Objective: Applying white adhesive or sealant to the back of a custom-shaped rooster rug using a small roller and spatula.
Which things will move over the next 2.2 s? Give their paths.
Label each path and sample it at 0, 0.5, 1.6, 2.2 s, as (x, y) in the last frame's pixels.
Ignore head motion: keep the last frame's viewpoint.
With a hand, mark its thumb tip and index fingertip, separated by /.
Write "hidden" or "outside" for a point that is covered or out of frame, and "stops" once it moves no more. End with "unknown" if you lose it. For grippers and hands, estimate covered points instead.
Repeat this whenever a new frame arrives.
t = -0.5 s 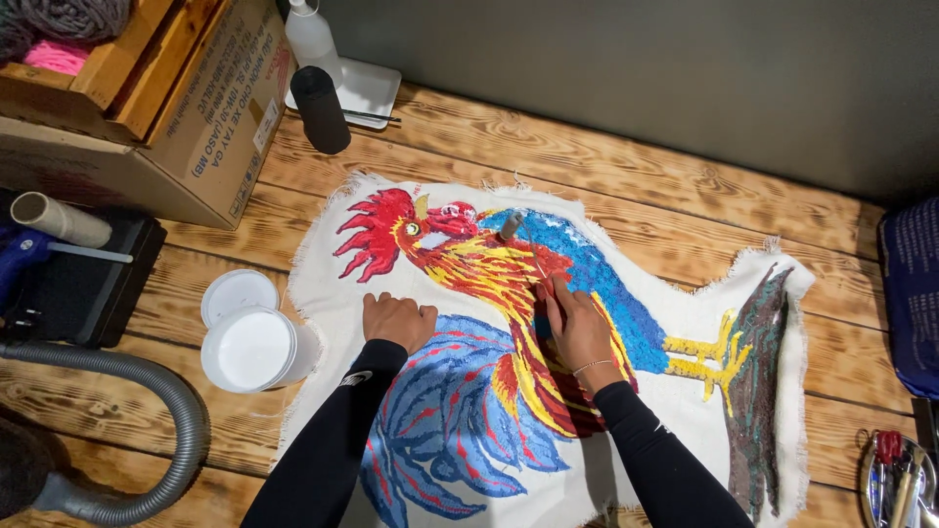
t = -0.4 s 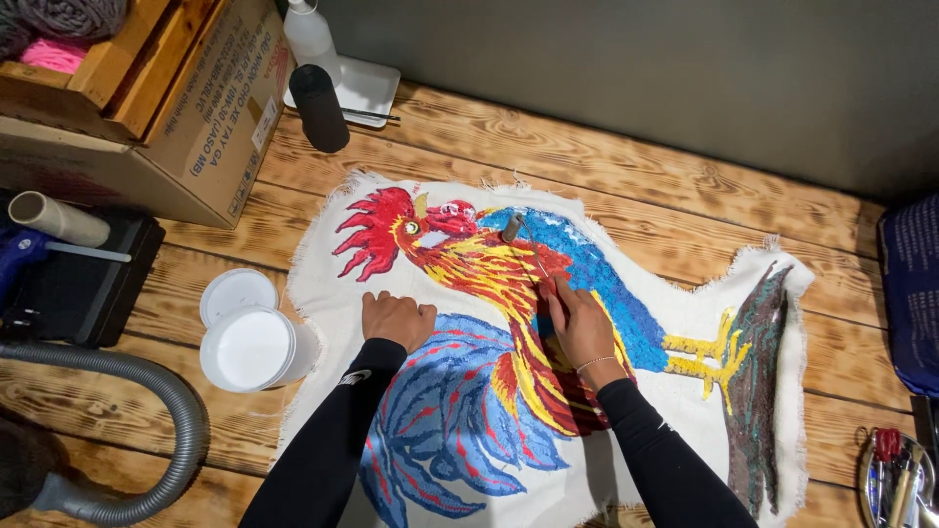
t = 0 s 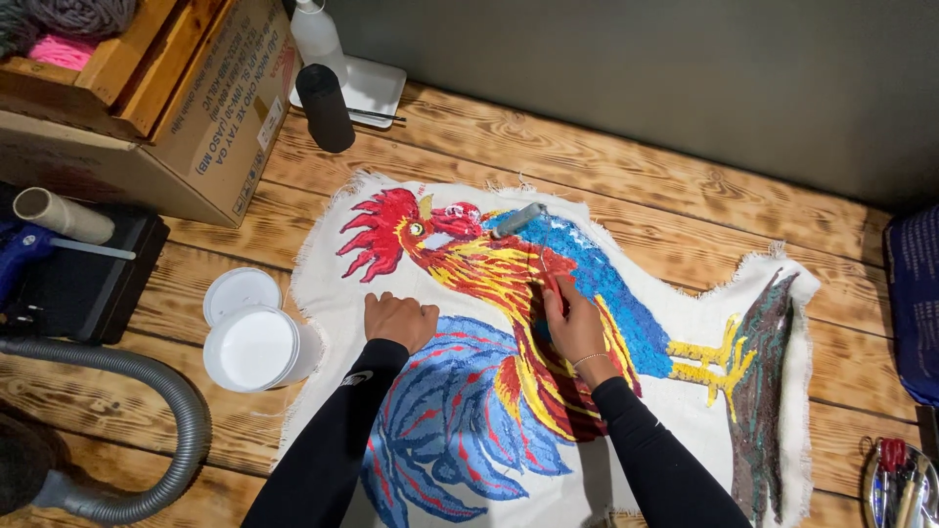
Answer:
small paint roller with red handle: (543, 264) (517, 220) (486, 178) (524, 187)
right hand: (547, 293)/(554, 280) (535, 247)/(534, 237) (509, 177)/(515, 180) (548, 190)/(543, 192)

